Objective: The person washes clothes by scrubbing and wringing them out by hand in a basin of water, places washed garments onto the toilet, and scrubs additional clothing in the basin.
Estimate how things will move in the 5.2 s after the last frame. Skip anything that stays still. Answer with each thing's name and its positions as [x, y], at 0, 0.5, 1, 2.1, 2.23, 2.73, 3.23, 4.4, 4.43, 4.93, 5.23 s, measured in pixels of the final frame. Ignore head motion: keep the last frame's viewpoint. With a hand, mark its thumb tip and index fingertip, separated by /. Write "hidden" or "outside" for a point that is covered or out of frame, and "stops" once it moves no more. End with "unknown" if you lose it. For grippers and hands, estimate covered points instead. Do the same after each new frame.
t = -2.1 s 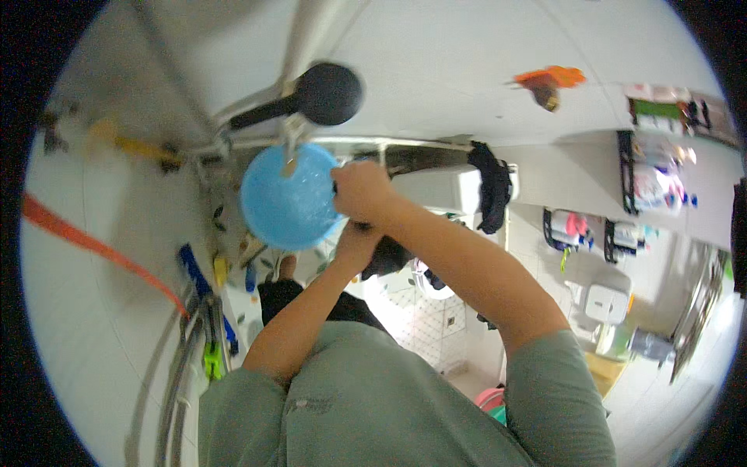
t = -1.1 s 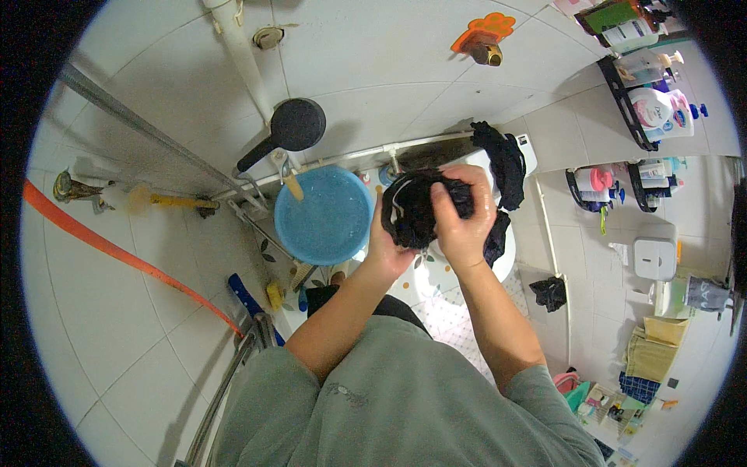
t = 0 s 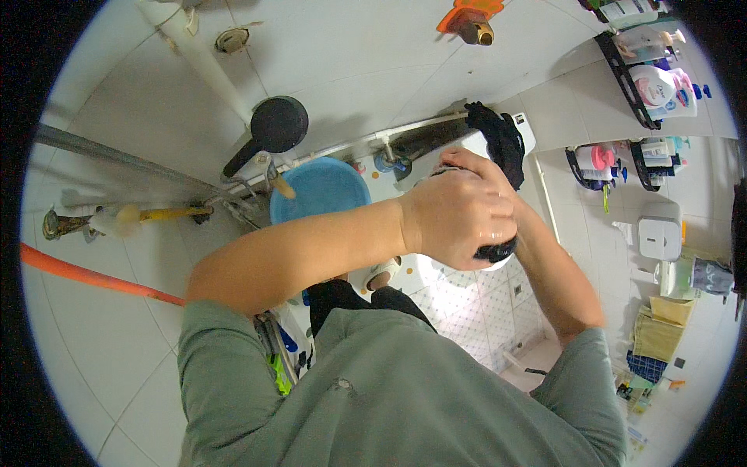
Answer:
black garment with white stripe: [490, 243] [448, 172] [427, 181] [492, 240] [478, 220] [495, 174] [439, 180] [511, 158] [521, 156] [587, 100] [573, 87]
left hand: [488, 246]/[491, 222] [395, 138]/[407, 132] [365, 148]/[413, 141] [493, 260]/[489, 249] [479, 233]/[478, 222] [481, 213]/[494, 190] [392, 169]/[388, 168] [529, 159]/[534, 163] [539, 152]/[543, 158] [515, 177]/[503, 168] [403, 237]/[394, 231]
right hand: [457, 165]/[445, 165] [511, 146]/[500, 138] [482, 183]/[479, 177] [445, 165]/[447, 178] [422, 144]/[433, 160] [444, 111]/[445, 121] [512, 147]/[497, 150] [524, 218]/[545, 172] [536, 212]/[557, 168] [605, 137]/[612, 102] [587, 125]/[600, 96]

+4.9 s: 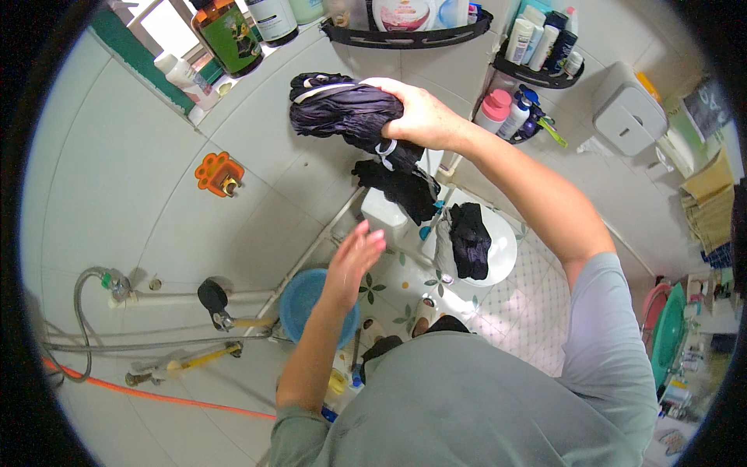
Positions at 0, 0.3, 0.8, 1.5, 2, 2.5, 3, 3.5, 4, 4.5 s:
black garment with white stripe: [348, 113] [348, 105] [405, 156] [409, 154] [413, 162] stops
plain black garment: [469, 239] [469, 239] [469, 239] [469, 239] [469, 239] [468, 237] [466, 239] [479, 235] [487, 240] [340, 329]
left hand: [355, 237]/[362, 225] [340, 319]/[343, 314] [351, 355]/[351, 352] [349, 365]/[346, 360] [345, 368]/[341, 364] [353, 369]/[349, 363] [354, 368]/[351, 363] [354, 369]/[351, 363] [381, 349]/[381, 346] [331, 339]/[354, 335]
right hand: [383, 127]/[361, 86] [383, 124]/[371, 84] [432, 174]/[420, 153] [399, 175]/[403, 152] [454, 259]/[465, 247] [464, 255]/[468, 252] [475, 256]/[489, 246] [503, 239]/[501, 239] [515, 251]/[504, 246] [351, 341]/[350, 329]

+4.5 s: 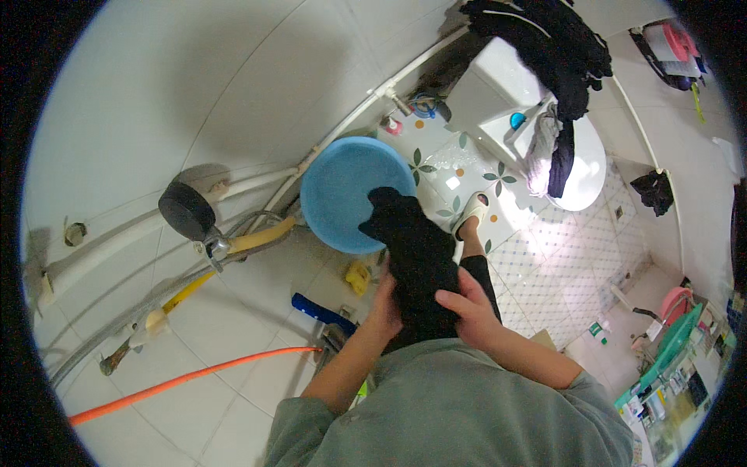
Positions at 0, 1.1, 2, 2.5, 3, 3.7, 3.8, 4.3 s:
plain black garment: [417, 257] [348, 189] [354, 200] [360, 195] [364, 192] [354, 185] [352, 179] [352, 198]
left hand: [388, 260]/[417, 251] [369, 216]/[354, 200] [350, 214]/[343, 211] [349, 207]/[348, 206] [344, 213]/[355, 204] [355, 204]/[368, 200] [342, 207]/[360, 198] [348, 216]/[347, 219]
right hand: [440, 287]/[432, 257] [369, 198]/[368, 189] [369, 182]/[372, 179] [359, 187]/[366, 176] [347, 207]/[352, 204] [356, 191]/[367, 176] [347, 200]/[358, 188] [357, 187]/[360, 180]

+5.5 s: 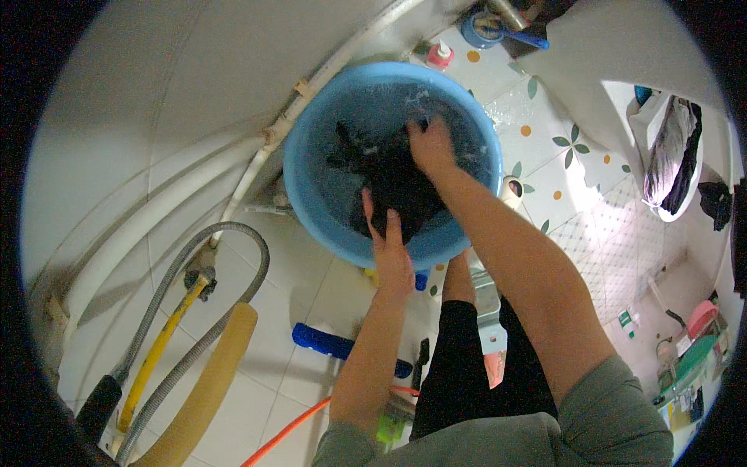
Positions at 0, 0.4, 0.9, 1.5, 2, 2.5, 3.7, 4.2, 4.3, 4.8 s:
plain black garment: [391, 181] [380, 190] [364, 191] [382, 192] [354, 193] [386, 180] [382, 191] [391, 195] [384, 197] [404, 200]
left hand: [384, 207]/[373, 192] [358, 201]/[374, 186] [359, 237]/[342, 213] [324, 227]/[354, 200] [336, 230]/[322, 216] [377, 174]/[334, 156] [374, 218]/[362, 195] [403, 228]/[396, 213] [389, 234]/[382, 217] [327, 277]/[303, 261]
right hand: [393, 135]/[412, 119] [364, 211]/[366, 195] [368, 196]/[367, 170] [366, 265]/[371, 234] [389, 177]/[381, 152] [394, 179]/[399, 142] [395, 162]/[406, 152] [413, 182]/[407, 168] [412, 180]/[411, 163] [478, 172]/[473, 133]

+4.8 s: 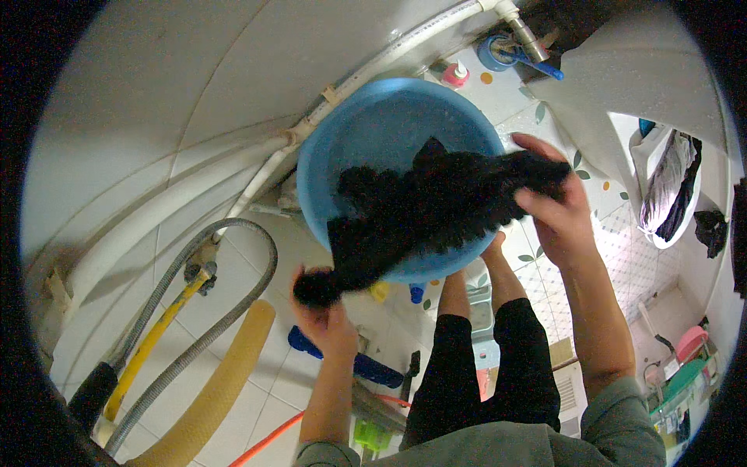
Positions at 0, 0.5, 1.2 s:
plain black garment: [426, 208] [420, 200] [416, 184]
left hand: [338, 276]/[316, 258] [381, 273]/[371, 253] [386, 194]/[375, 175]
right hand: [501, 188]/[498, 151] [487, 214]/[487, 183] [413, 185]/[406, 164]

